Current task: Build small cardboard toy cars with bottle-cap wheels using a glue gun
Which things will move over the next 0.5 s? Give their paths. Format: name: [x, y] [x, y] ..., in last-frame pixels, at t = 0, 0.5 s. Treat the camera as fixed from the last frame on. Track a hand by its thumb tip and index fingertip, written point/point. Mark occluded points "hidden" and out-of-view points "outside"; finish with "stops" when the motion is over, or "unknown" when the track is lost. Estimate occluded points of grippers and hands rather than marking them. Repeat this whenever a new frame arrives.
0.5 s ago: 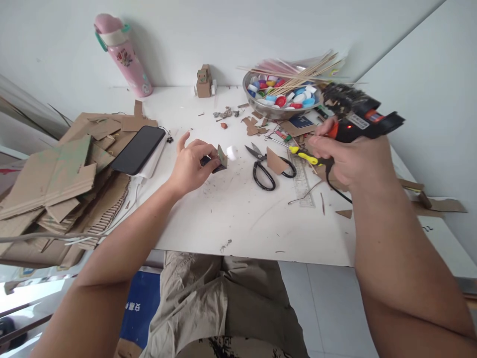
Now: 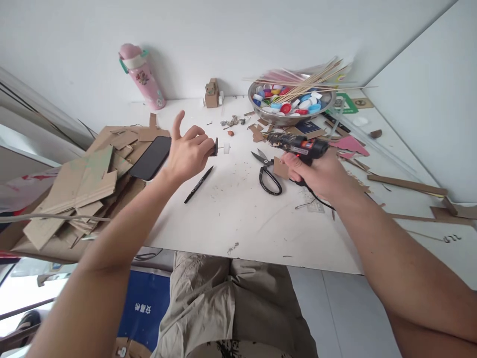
small cardboard car body with axle: [214, 148] [202, 159]
white bottle cap: [227, 148] [212, 154]
black hot glue gun: [300, 146] [277, 158]
left hand: [209, 147]/[208, 157] [199, 159]/[196, 165]
right hand: [282, 152]/[290, 166] [258, 167]/[272, 181]

